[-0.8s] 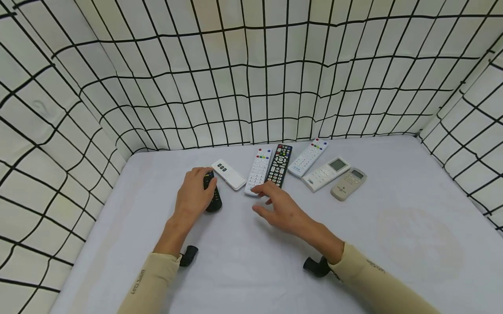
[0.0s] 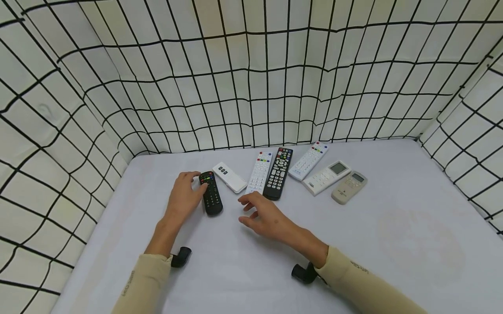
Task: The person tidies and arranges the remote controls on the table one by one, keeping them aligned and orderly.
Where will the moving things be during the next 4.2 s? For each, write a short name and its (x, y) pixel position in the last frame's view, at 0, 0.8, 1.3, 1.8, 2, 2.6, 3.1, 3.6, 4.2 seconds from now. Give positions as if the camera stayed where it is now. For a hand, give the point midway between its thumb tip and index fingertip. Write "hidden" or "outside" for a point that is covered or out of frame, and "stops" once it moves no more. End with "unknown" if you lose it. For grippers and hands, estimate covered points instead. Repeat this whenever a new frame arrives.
right hand: (231, 210) (222, 207) (218, 207) (214, 206) (213, 206) (209, 205) (208, 206) (204, 205) (197, 206)

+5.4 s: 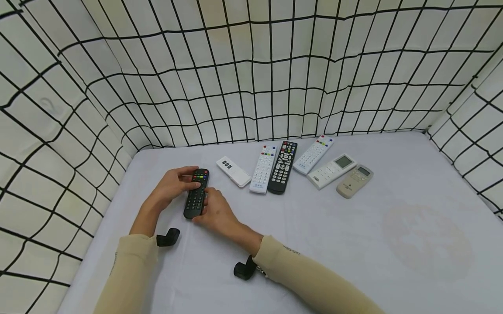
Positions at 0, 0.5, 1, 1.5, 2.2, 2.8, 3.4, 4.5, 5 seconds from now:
left hand: (191, 175) (190, 176) (190, 176) (190, 176) (189, 172) (194, 162) (203, 161) (207, 162) (210, 163)
right hand: (190, 204) (190, 204) (190, 204) (190, 203) (194, 202) (211, 187) (225, 177) (232, 177) (234, 175)

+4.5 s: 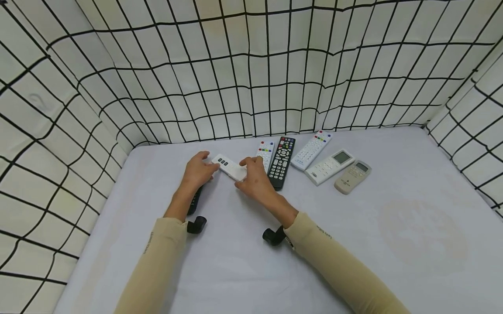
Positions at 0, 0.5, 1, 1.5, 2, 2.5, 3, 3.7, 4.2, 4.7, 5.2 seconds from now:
small white three-button remote: (230, 167) (230, 167) (229, 168) (228, 165) (228, 169) (224, 173) (220, 177) (218, 182) (217, 185) stops
left hand: (204, 158) (207, 160) (208, 160) (209, 157) (210, 158) (209, 161) (209, 164) (210, 169) (209, 172) stops
right hand: (229, 174) (231, 172) (228, 170) (226, 172) (222, 178) (218, 182) (215, 186) (211, 190) (209, 193) stops

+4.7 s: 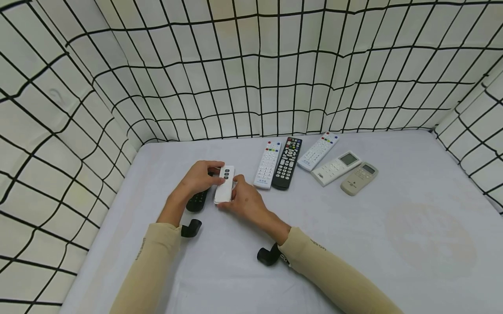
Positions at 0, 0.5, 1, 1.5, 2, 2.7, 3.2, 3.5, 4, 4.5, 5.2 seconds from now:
left hand: (215, 171) (215, 171) (214, 170) (214, 170) (214, 169) (228, 165) (241, 171) (247, 174) (250, 177) stops
right hand: (217, 192) (217, 192) (218, 191) (218, 192) (220, 189) (250, 157) (262, 149) (266, 146) (269, 145) (268, 145) (265, 148)

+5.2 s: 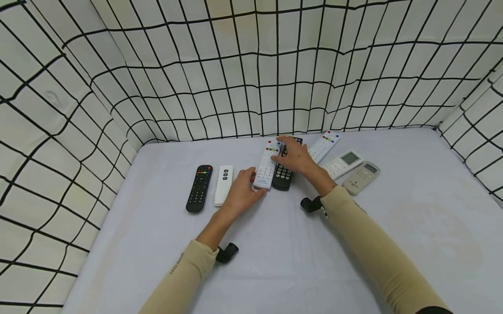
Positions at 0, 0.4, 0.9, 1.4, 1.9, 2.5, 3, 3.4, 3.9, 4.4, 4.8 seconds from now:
long white remote with colored buttons: (267, 164) (266, 164) (267, 164) (266, 167) (265, 167) (260, 168) (257, 173) (256, 178) (255, 179) (254, 181) (251, 182)
left hand: (250, 179) (252, 179) (252, 180) (250, 180) (251, 185) (249, 187) (245, 193) (244, 196) (244, 198) stops
right hand: (265, 147) (264, 148) (263, 148) (265, 144) (264, 142) (259, 144) (255, 150) (253, 154) (252, 157) (249, 159) (247, 160)

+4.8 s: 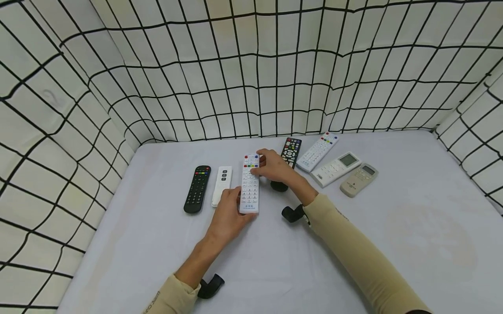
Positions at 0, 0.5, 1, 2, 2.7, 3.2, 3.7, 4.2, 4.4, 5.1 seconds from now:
left hand: (240, 201) (238, 201) (237, 202) (251, 191) (264, 188) (267, 187) (270, 187) stops
right hand: (245, 161) (245, 165) (245, 165) (258, 149) (275, 144) (280, 143) (284, 142) stops

